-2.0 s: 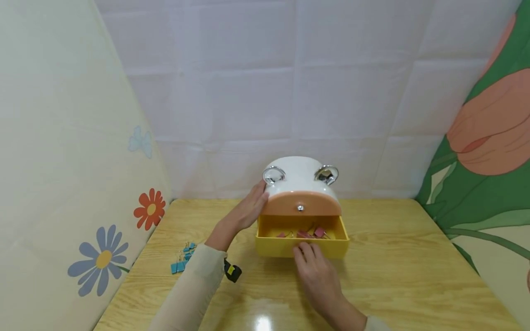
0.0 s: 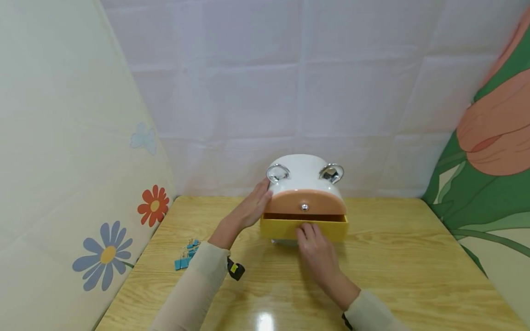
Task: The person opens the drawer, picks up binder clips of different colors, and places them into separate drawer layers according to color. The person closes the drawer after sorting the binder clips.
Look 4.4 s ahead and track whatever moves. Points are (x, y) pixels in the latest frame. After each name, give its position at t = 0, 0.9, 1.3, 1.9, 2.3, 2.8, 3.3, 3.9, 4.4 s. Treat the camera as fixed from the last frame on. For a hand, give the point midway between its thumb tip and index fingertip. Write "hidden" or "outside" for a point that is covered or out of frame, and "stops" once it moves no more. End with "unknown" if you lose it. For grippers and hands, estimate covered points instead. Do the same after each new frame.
gray-green drawer: (290, 242) (290, 242) (290, 242) (290, 242) (290, 242) (290, 242) (290, 242) (290, 242) (299, 237)
right hand: (306, 234) (305, 227) (305, 226) (305, 225) (305, 227) (301, 239) (309, 244) (306, 241) (302, 239)

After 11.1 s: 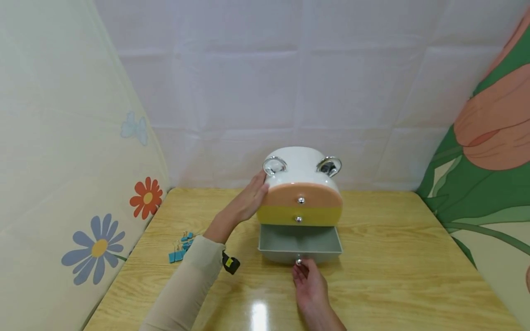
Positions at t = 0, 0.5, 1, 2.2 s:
right hand: (305, 261) (344, 256) (365, 219) (332, 175)

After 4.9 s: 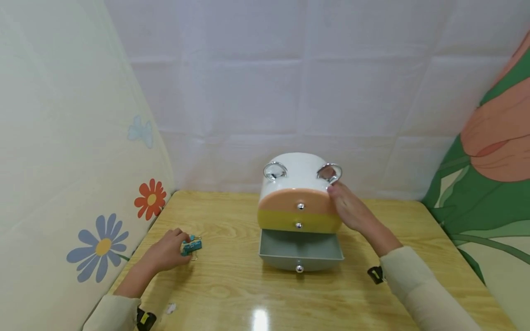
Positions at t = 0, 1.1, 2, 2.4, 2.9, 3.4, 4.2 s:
blue binder clip: hidden (184, 255) (180, 255) (195, 242) (216, 236) (241, 232) (271, 237)

